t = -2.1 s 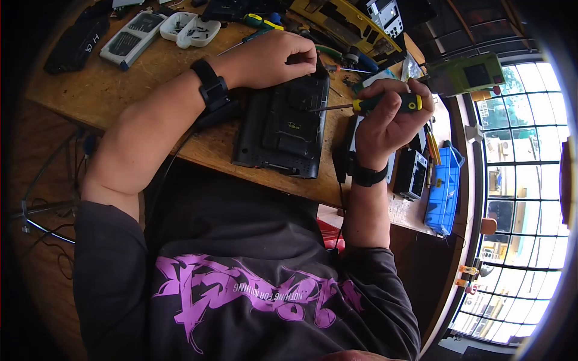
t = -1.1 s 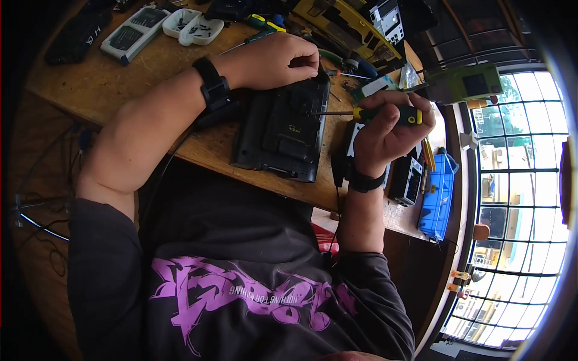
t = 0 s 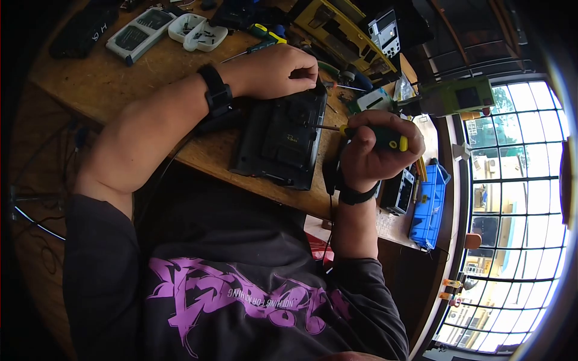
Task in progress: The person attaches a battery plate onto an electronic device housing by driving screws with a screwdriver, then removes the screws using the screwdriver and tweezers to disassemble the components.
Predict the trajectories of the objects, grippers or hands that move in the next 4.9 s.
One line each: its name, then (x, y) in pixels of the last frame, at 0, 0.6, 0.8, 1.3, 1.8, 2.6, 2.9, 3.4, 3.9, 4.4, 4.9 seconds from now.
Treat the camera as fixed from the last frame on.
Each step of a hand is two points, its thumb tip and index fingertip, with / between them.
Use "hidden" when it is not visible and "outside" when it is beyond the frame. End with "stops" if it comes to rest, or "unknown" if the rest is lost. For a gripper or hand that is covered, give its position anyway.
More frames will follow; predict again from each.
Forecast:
green and yellow screwdriver: (361, 134) (353, 133) (355, 121) (357, 105) (359, 92) (352, 94) (353, 95) (352, 95) (358, 99) stops
left hand: (311, 86)/(305, 80) (311, 86)/(305, 80) (311, 85)/(305, 80) (310, 84)/(304, 79) (311, 84)/(304, 79) (310, 85)/(303, 79) (309, 84)/(302, 79) (311, 84)/(303, 80) (311, 85)/(303, 80) (310, 113)/(311, 90) (313, 116)/(313, 90)
right hand: (355, 133)/(401, 124) (315, 120)/(376, 112) (332, 106)/(375, 101) (386, 86)/(379, 81) (413, 70)/(378, 71) (405, 61)/(375, 63) (416, 71)/(378, 64) (410, 75)/(378, 60) (421, 84)/(384, 72) (416, 83)/(383, 71) (410, 87)/(373, 72)

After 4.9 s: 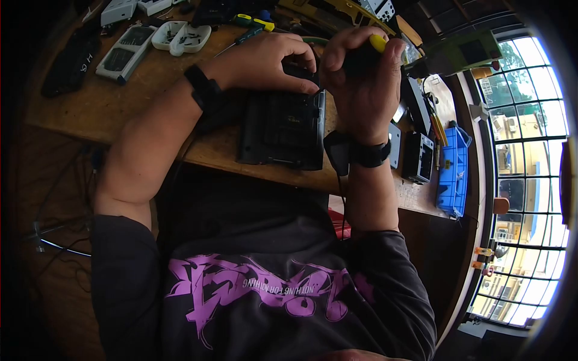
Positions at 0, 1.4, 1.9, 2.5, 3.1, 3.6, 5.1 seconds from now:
green and yellow screwdriver: (352, 65) (359, 64) (360, 65) (360, 64) (360, 63) (361, 64) (361, 74)
right hand: (401, 43)/(356, 34) (407, 40)/(367, 33) (406, 38)/(370, 26) (419, 50)/(378, 39) (412, 44)/(371, 31) (411, 46)/(374, 35) (411, 56)/(371, 52)

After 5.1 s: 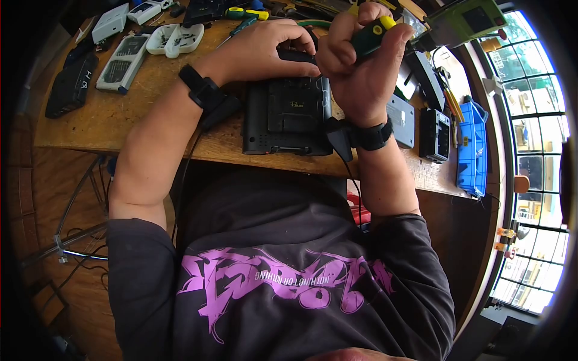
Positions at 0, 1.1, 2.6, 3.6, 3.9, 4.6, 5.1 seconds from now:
green and yellow screwdriver: (358, 49) (354, 38) (354, 41) (360, 54) (357, 43) (350, 39) (352, 40)
right hand: (409, 24)/(364, 24) (405, 16)/(358, 11) (399, 18)/(352, 24) (416, 26)/(359, 42) (404, 13)/(374, 16) outside/(358, 3) outside/(353, 12)

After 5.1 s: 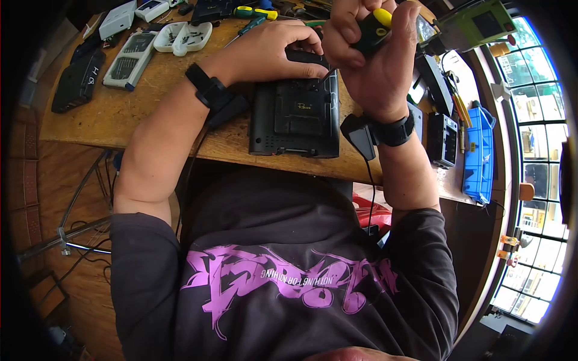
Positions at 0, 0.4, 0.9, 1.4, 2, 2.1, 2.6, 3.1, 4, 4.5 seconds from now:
green and yellow screwdriver: (361, 43) (349, 40) (353, 39) (358, 39) (361, 41) (360, 41) (364, 45) (350, 38) (353, 46) (349, 52)
right hand: (401, 1)/(362, 15) (401, 0)/outside (404, 4)/(355, 0) (410, 4)/(361, 2) (411, 13)/(368, 17) (410, 13)/(367, 16) (419, 14)/(367, 29) (380, 15)/(337, 37) (371, 15)/(346, 28) (360, 21)/(337, 35)

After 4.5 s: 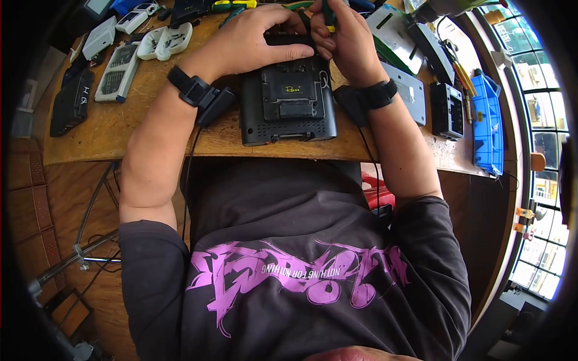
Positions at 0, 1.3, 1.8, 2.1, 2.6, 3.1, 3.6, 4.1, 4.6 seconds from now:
left hand: (307, 53)/(300, 27) (267, 56)/(268, 51) (260, 64)/(259, 57) (256, 62)/(257, 59) (259, 64)/(261, 59) (258, 62)/(256, 58) stops

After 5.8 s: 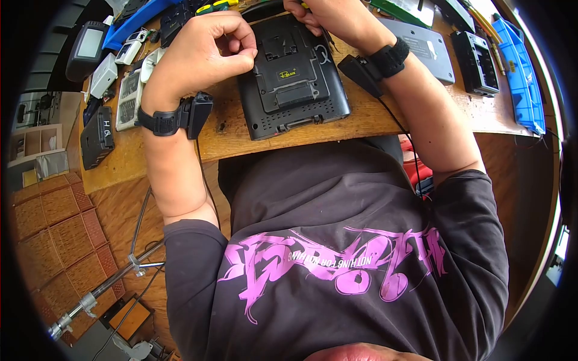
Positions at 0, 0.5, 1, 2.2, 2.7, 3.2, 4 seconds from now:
green and yellow screwdriver: (306, 6) hidden hidden hidden hidden hidden (247, 7)
right hand: outside outside/(281, 0) outside/(282, 1) outside/(282, 4) outside/(279, 3) outside/(279, 4) outside

